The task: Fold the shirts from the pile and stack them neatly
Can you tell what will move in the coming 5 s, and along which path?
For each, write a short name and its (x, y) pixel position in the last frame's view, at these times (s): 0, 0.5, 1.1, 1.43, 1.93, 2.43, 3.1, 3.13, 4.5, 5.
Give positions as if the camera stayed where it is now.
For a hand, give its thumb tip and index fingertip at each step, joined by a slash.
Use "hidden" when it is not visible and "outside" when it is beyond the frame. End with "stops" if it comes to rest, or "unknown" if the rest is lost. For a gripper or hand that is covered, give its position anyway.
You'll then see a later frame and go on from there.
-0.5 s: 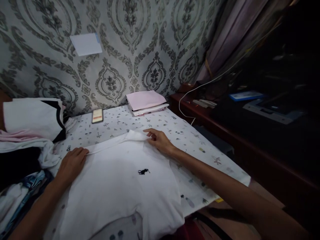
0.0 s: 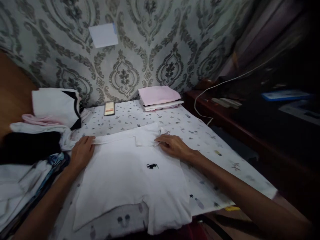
white T-shirt with dark pony logo: (133, 172) (134, 172) (133, 171) (132, 170) (132, 170) (132, 170) (131, 166) (131, 163) (125, 157) (130, 154)
left hand: (94, 144)/(96, 139) (90, 139)/(93, 138) (90, 136)/(94, 133) (112, 142)/(109, 133) (101, 142)/(94, 135) (96, 189)/(99, 171) (84, 197)/(88, 191) (84, 192)/(87, 188) unknown
right hand: (162, 143)/(154, 141) (140, 136)/(139, 131) (140, 135)/(138, 130) (141, 135)/(143, 127) (151, 133)/(153, 125) (194, 204)/(181, 190) (176, 181)/(169, 180) (172, 170)/(168, 171) (180, 165)/(175, 157) (180, 164)/(175, 157)

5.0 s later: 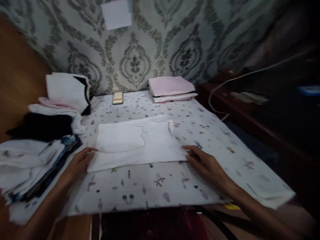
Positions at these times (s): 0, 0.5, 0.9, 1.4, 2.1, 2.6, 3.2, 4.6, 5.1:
white T-shirt with dark pony logo: (136, 143) (136, 144) (137, 143) (135, 145) (136, 144) (136, 144) (136, 144) (136, 141) (145, 139)
left hand: (97, 153)/(96, 152) (95, 155)/(93, 151) (109, 149)/(111, 143) (153, 131)/(154, 130) (163, 128)/(163, 120) (135, 127)/(135, 120) (108, 146)/(108, 136) (100, 125)/(99, 125) (131, 117)/(127, 117)
right hand: (187, 155)/(182, 148) (184, 155)/(180, 148) (184, 151)/(180, 145) (187, 152)/(180, 148) (174, 142)/(170, 140) (152, 136)/(149, 128) (152, 137)/(149, 129) (96, 162)/(92, 162) (138, 157)/(136, 152)

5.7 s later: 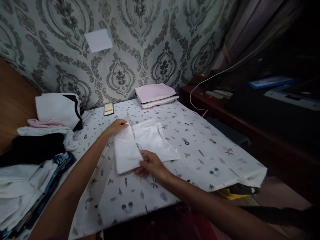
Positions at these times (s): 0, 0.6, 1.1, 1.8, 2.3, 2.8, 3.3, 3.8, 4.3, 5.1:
left hand: (128, 126)/(124, 128) (129, 126)/(128, 127) (128, 127)/(128, 127) (125, 156)/(130, 151) (118, 137)/(120, 133) (123, 128)/(125, 126) (124, 126)/(126, 127) (127, 128)/(131, 128) (136, 160)/(135, 157) (129, 163)/(132, 166)
right hand: (138, 164)/(133, 156) (139, 165)/(136, 157) (140, 166)/(138, 154) (129, 126)/(129, 125) (130, 126)/(129, 128) (132, 127)/(128, 124) (131, 129)/(128, 123) (133, 129)/(130, 125) (144, 155)/(147, 160) (134, 155)/(138, 159)

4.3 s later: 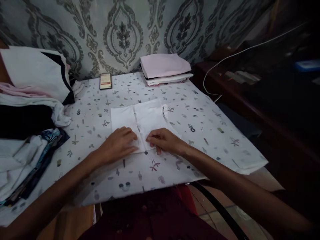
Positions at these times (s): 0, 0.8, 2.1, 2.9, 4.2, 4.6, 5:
white T-shirt with dark pony logo: (141, 125) (142, 124) (141, 124) (142, 129) (166, 126) (167, 128) (172, 130)
left hand: (138, 144)/(136, 140) (130, 146)/(132, 150) (133, 144)/(137, 140) (116, 138)/(115, 130) (168, 111)/(163, 103) (171, 114)/(166, 105) (162, 109)/(163, 106)
right hand: (147, 138)/(150, 144) (135, 137)/(139, 143) (140, 134)/(136, 132) (131, 121)/(126, 118) (176, 100)/(160, 98) (180, 98)/(163, 97) (168, 100)/(163, 94)

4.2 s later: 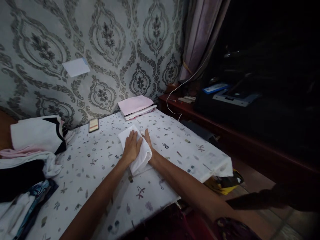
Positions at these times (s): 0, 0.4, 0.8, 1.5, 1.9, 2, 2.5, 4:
left hand: (140, 138)/(137, 132) (144, 140)/(140, 133) (136, 137)/(138, 135) (126, 130)/(129, 130) (125, 132)/(125, 132) (126, 132)/(125, 130) (144, 193)/(145, 169) (136, 164)/(135, 160)
right hand: (145, 128)/(133, 130) (148, 126)/(137, 128) (137, 130)/(134, 127) (129, 141)/(130, 133) (128, 142)/(129, 134) (128, 142)/(129, 134) (132, 141)/(129, 135) (134, 138)/(130, 131)

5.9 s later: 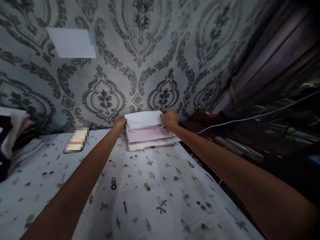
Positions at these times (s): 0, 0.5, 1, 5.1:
pink Mickey Mouse T-shirt: outside outside outside (77, 213)
left hand: (131, 116)/(129, 115) (86, 147)/(90, 142) outside/(3, 135) outside

